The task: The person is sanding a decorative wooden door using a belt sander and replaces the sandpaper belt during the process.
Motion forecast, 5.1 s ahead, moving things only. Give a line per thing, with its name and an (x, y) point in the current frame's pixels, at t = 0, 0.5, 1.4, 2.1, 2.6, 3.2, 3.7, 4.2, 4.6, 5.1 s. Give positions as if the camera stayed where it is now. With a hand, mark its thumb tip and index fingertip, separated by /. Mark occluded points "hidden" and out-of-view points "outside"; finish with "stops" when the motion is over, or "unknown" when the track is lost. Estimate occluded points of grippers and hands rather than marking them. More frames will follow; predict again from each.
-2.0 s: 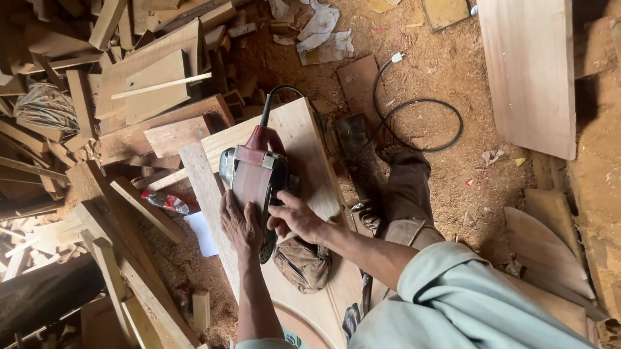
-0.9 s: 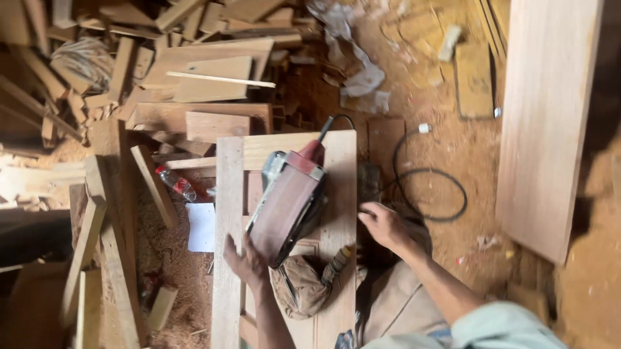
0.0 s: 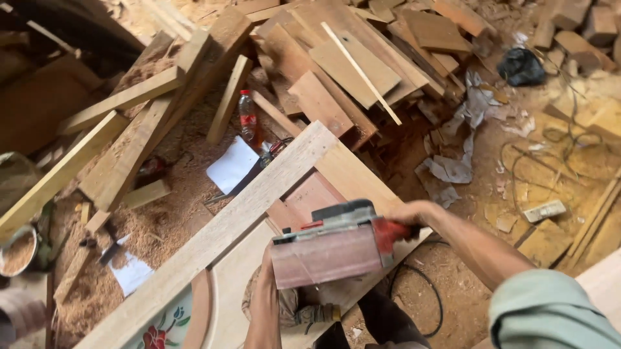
red and grey belt sander: (335, 248) (372, 297) (373, 273) stops
brown cloth dust bag: (283, 305) (283, 305) (274, 294) (277, 292) (277, 307) outside outside outside outside outside
left hand: (295, 242)/(302, 240) (313, 255)/(319, 253) (292, 300)/(253, 318) (275, 304)/(270, 300) (276, 304)/(273, 298) outside outside outside outside outside
right hand: (376, 218)/(393, 237) (423, 320)/(435, 309) (427, 322)/(433, 282) (297, 301)/(295, 284) (286, 302)/(289, 296) outside outside outside outside unknown

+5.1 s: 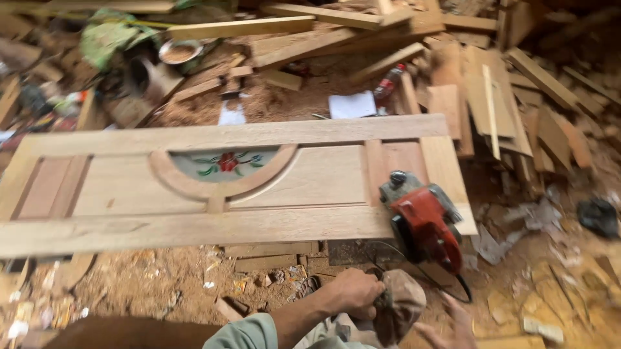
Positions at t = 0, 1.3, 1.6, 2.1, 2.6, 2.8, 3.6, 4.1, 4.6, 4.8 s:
brown cloth dust bag: (398, 303) (480, 268) (482, 265) (483, 266) (503, 283) (506, 277) (487, 272) (488, 276) (476, 274) (476, 273)
left hand: (373, 310)/(369, 298) (453, 205)/(449, 194) (455, 204)/(451, 193) (455, 205)/(450, 194) (464, 221)/(454, 194) (466, 223)/(453, 195) (462, 222)/(450, 196) (466, 216)/(452, 193) stops

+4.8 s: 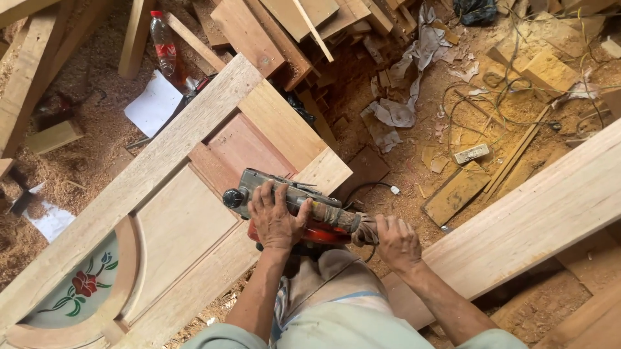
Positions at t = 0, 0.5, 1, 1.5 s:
brown cloth dust bag: (363, 229) (369, 240) (377, 244) (364, 233)
right hand: (373, 229)/(380, 222) (372, 249)/(373, 236) (401, 222)/(406, 201) (387, 240)/(381, 222)

